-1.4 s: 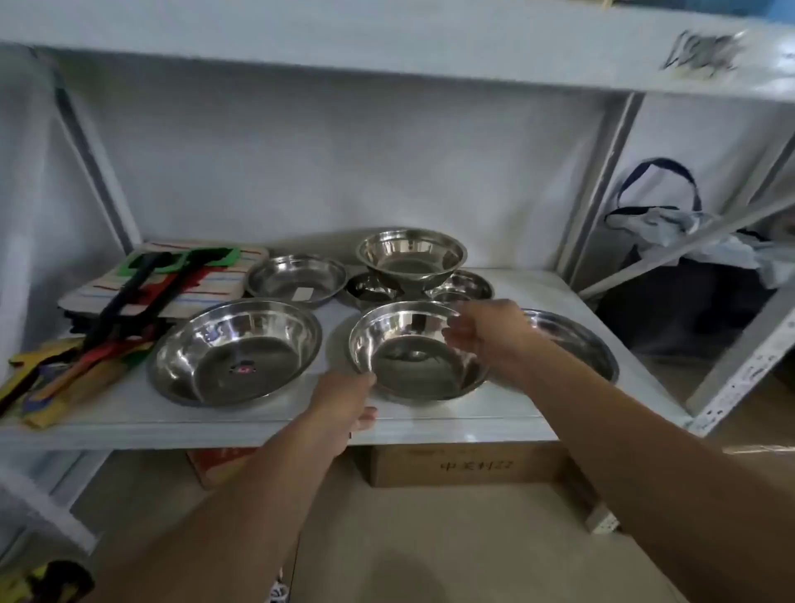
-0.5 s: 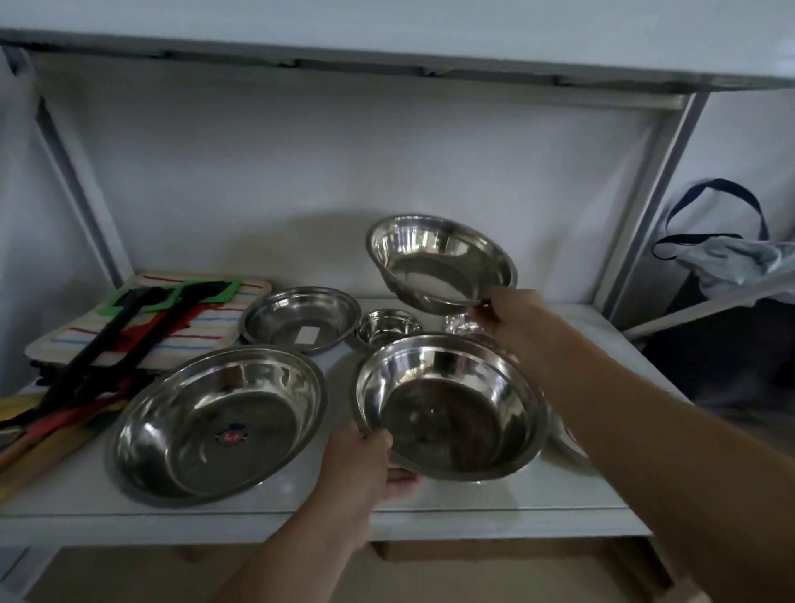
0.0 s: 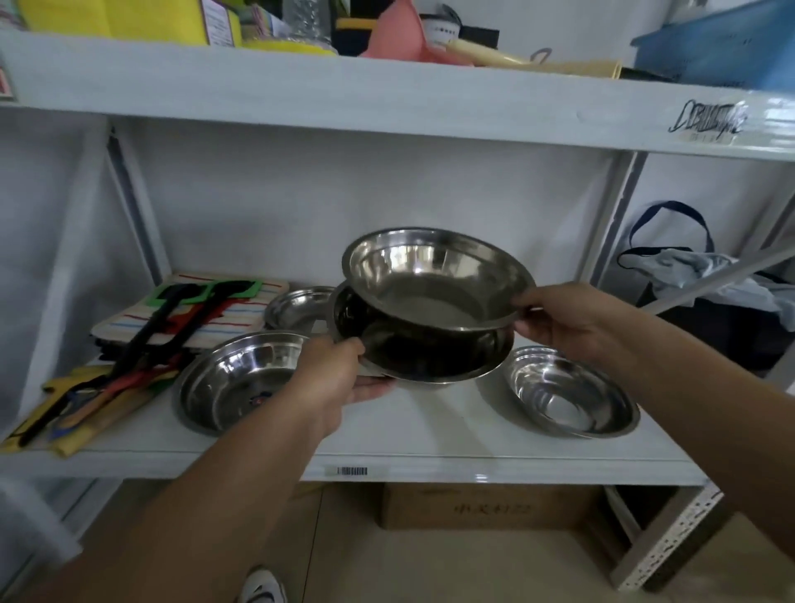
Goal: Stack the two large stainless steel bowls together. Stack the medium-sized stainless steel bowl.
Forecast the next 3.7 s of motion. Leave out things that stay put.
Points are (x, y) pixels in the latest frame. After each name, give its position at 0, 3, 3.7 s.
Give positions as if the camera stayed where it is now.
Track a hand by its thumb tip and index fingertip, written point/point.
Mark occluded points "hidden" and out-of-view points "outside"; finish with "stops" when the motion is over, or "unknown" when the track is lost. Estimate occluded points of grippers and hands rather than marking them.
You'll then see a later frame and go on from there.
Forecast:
large plain steel bowl: (437, 281) (285, 364) (285, 364)
medium steel bowl with white label: (299, 310) (348, 261) (491, 318)
left hand: (362, 349)/(371, 339) (360, 295)/(365, 294) (456, 353)/(473, 355)
right hand: (511, 304)/(508, 307) (468, 384)/(463, 381) (580, 430)/(568, 433)

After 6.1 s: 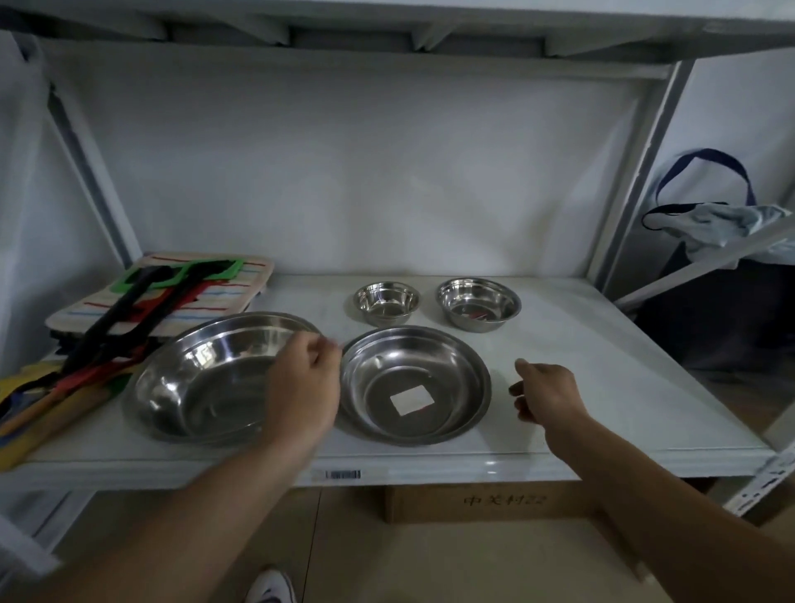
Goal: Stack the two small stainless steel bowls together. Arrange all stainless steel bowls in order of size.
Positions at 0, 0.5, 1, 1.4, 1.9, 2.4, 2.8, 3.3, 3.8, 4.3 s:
medium steel bowl with white label: (414, 384) (414, 384) (414, 384) (414, 384) (414, 384) (414, 384) (414, 384) (414, 384) (411, 384) (363, 298)
small steel bowl with red sticker: (478, 303) (478, 298) (524, 297) (565, 372) (561, 384) stops
smallest steel bowl: (386, 302) (386, 301) (398, 275) (426, 284) (513, 307) (669, 379) (655, 386) (666, 381) stops
left hand: (335, 338)/(340, 351) (361, 313)/(362, 317) (370, 287)/(381, 290) (392, 306)/(405, 311) (490, 326)/(495, 331) (668, 398)/(661, 395) (669, 409)/(661, 406) (484, 487)/(488, 492) (343, 403)/(348, 403) (292, 313)/(300, 316)
right hand: (521, 366)/(513, 379) (501, 324)/(490, 321) (551, 326)/(545, 322) (603, 415)/(591, 417) (639, 428)/(623, 444) (693, 489)/(687, 497) (706, 492)/(693, 505) (633, 495)/(626, 508) (496, 397)/(487, 407) (442, 336)/(436, 339)

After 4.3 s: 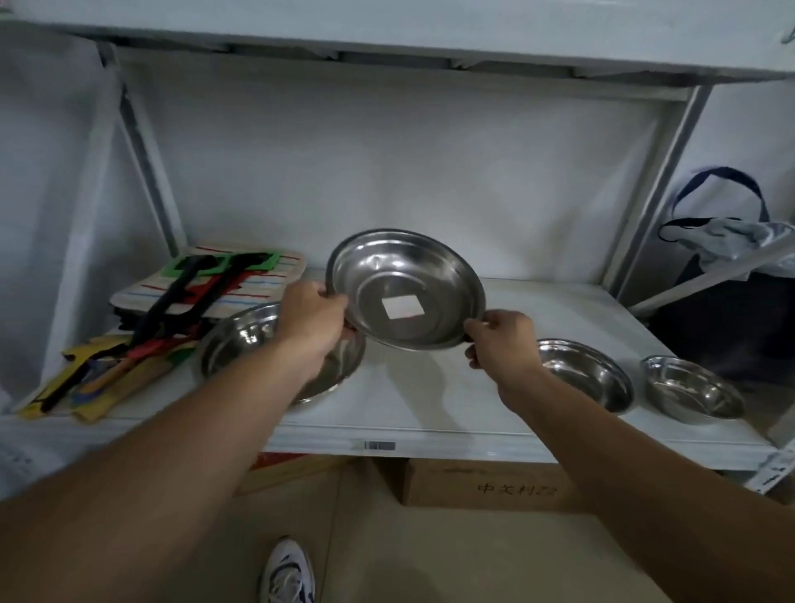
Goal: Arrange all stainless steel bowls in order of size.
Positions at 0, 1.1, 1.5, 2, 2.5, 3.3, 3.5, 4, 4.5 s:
large plain steel bowl: (255, 346) (306, 355) (302, 355) (401, 352) (430, 362) (441, 363) stops
medium steel bowl with white label: (405, 288) (279, 357) (282, 357) (401, 354) (438, 366) stops
small steel bowl with red sticker: (581, 377) (581, 377) (581, 377) (581, 377) (581, 377) (577, 378) (579, 378) (507, 312) (441, 361)
smallest steel bowl: (691, 388) (691, 388) (691, 388) (691, 388) (691, 388) (675, 388) (670, 386) (670, 340) (551, 316)
left hand: (342, 299)/(350, 301) (204, 355)/(180, 343) (195, 365)/(206, 359) (317, 358)/(332, 356) (359, 351)/(346, 348) (549, 398)/(553, 408) (546, 397)/(557, 403) (472, 331)/(479, 339) (396, 368)/(394, 365)
right hand: (473, 326)/(467, 329) (359, 350)/(364, 357) (367, 357)/(357, 369) (490, 367)/(483, 382) (533, 378)/(521, 391) (710, 418)/(694, 415) (703, 419)/(694, 415) (701, 387)/(684, 372) (585, 359)/(571, 353)

